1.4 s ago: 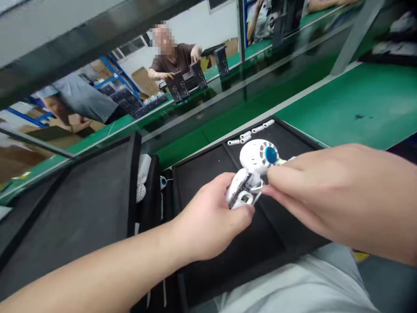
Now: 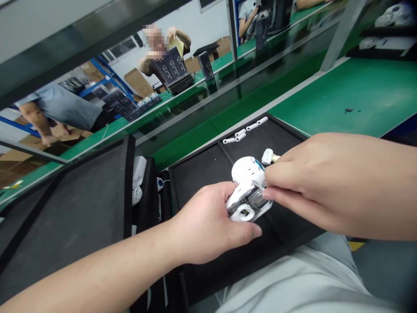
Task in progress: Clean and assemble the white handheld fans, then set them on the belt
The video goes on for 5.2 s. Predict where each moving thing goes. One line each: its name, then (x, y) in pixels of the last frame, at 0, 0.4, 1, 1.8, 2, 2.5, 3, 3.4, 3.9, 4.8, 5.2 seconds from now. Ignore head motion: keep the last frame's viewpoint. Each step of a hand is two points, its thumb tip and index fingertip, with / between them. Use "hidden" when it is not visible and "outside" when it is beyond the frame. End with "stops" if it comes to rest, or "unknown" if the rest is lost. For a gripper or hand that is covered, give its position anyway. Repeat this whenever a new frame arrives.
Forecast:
white handheld fan: (249, 191) (246, 187) (237, 184) (236, 183) (235, 183) (236, 182) (247, 184) (244, 186) (234, 185) (233, 172) (237, 173)
white plastic cover with hole: (244, 213) (243, 208) (237, 201) (237, 200) (237, 200) (240, 196) (243, 206) (242, 208) (236, 201) (234, 193) (243, 195)
left hand: (259, 231)/(244, 217) (258, 224)/(241, 214) (251, 215)/(238, 207) (249, 210)/(238, 207) (250, 212)/(235, 207) (248, 206)/(238, 205) (258, 221)/(241, 210) (255, 221)/(240, 211) (250, 215)/(234, 206) (233, 172)/(239, 183) (233, 185)/(245, 181)
right hand: (272, 189)/(297, 200) (281, 196)/(289, 199) (264, 185)/(274, 188) (280, 200)/(274, 198) (271, 188)/(274, 187) (283, 199)/(280, 201) (272, 186)/(296, 195) (267, 188)/(282, 192) unknown

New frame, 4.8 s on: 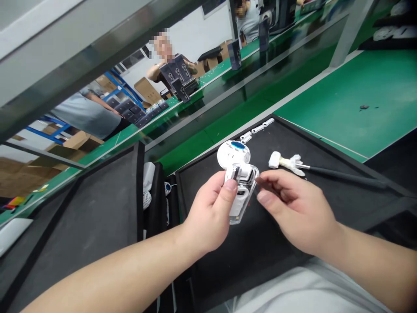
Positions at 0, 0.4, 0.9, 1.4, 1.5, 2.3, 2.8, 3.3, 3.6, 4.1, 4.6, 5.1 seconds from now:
white handheld fan: (238, 178) (242, 180) (218, 167) (212, 161) (205, 158) (202, 166) (208, 166) (213, 168) (216, 169) (211, 171) (214, 168) (197, 164)
metal tweezers: hidden hidden hidden hidden (222, 177) (256, 188) stops
white plastic cover with hole: (239, 200) (248, 203) (232, 178) (229, 186) (228, 187) (221, 199) stops
white plastic cover with hole: (246, 139) (246, 139) (246, 139) (246, 139) (246, 139) (242, 141) (250, 152) hidden hidden hidden hidden (240, 155)
left hand: (238, 179)/(245, 189) (237, 193)/(251, 187) (218, 177)/(235, 168) (221, 163)/(222, 164) (210, 156)/(210, 159) (195, 149)/(210, 156) (210, 176)/(216, 162) (222, 187)/(224, 163) (227, 193)/(229, 162) (226, 198)/(225, 168) (224, 194)/(225, 163) (204, 169)/(207, 157)
right hand: (255, 188)/(254, 183) (251, 183)/(248, 186) (233, 186)/(236, 174) (225, 171)/(232, 173) (226, 169)/(231, 173) (242, 151)/(241, 144) (245, 154)/(247, 150) (227, 173)/(217, 175) (229, 168)/(229, 176) (229, 170)/(231, 179) (228, 166)/(229, 173) (252, 136)/(251, 128)

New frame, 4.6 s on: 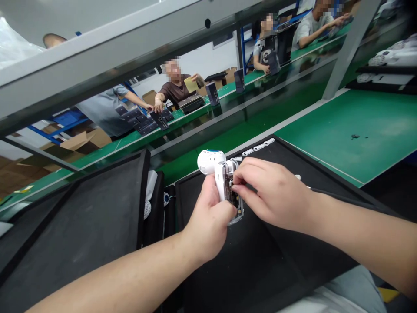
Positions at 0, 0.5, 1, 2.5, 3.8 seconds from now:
white handheld fan: (223, 183) (204, 177) (214, 178) (225, 176) (212, 174)
cloth-wrapped mallet: (303, 183) (303, 183) (303, 183) (303, 183) (258, 196)
white plastic cover with hole: (259, 147) (252, 149) (258, 148) (235, 186) (222, 177)
left hand: (233, 210)/(233, 179) (213, 182)/(215, 171) (224, 199)/(227, 176) (246, 202)/(238, 177) (237, 197)/(230, 179)
right hand: (236, 182)/(237, 189) (253, 153)/(253, 147) (253, 149)/(254, 150) (240, 188)/(234, 178) (277, 213)/(278, 226)

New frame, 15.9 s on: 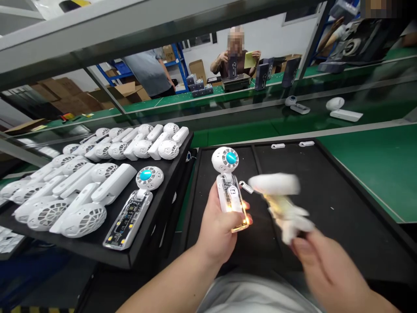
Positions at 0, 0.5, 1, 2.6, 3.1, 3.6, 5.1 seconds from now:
white handheld fan: (229, 189) (218, 191) (233, 190) (246, 99) stops
white handheld fan: (135, 207) (135, 207) (135, 207) hidden (195, 181) (248, 183) (241, 173)
cloth-wrapped mallet: (288, 217) (307, 206) (315, 187) (315, 185) (315, 185) (315, 185) (371, 238)
white plastic cover with hole: (235, 197) (224, 200) (237, 204) hidden hidden hidden hidden
white plastic cover with hole: (306, 143) (306, 143) (306, 143) (308, 146) (306, 176) (290, 201) (258, 182)
left hand: (250, 218)/(236, 185) (235, 207)/(229, 187) (246, 206)/(238, 190) unknown
right hand: (292, 242)/(284, 248) (315, 227)/(319, 236) (322, 205)/(332, 210) (291, 141)/(289, 144) (287, 171)/(281, 165) (267, 203)/(267, 194) (295, 233)/(281, 241)

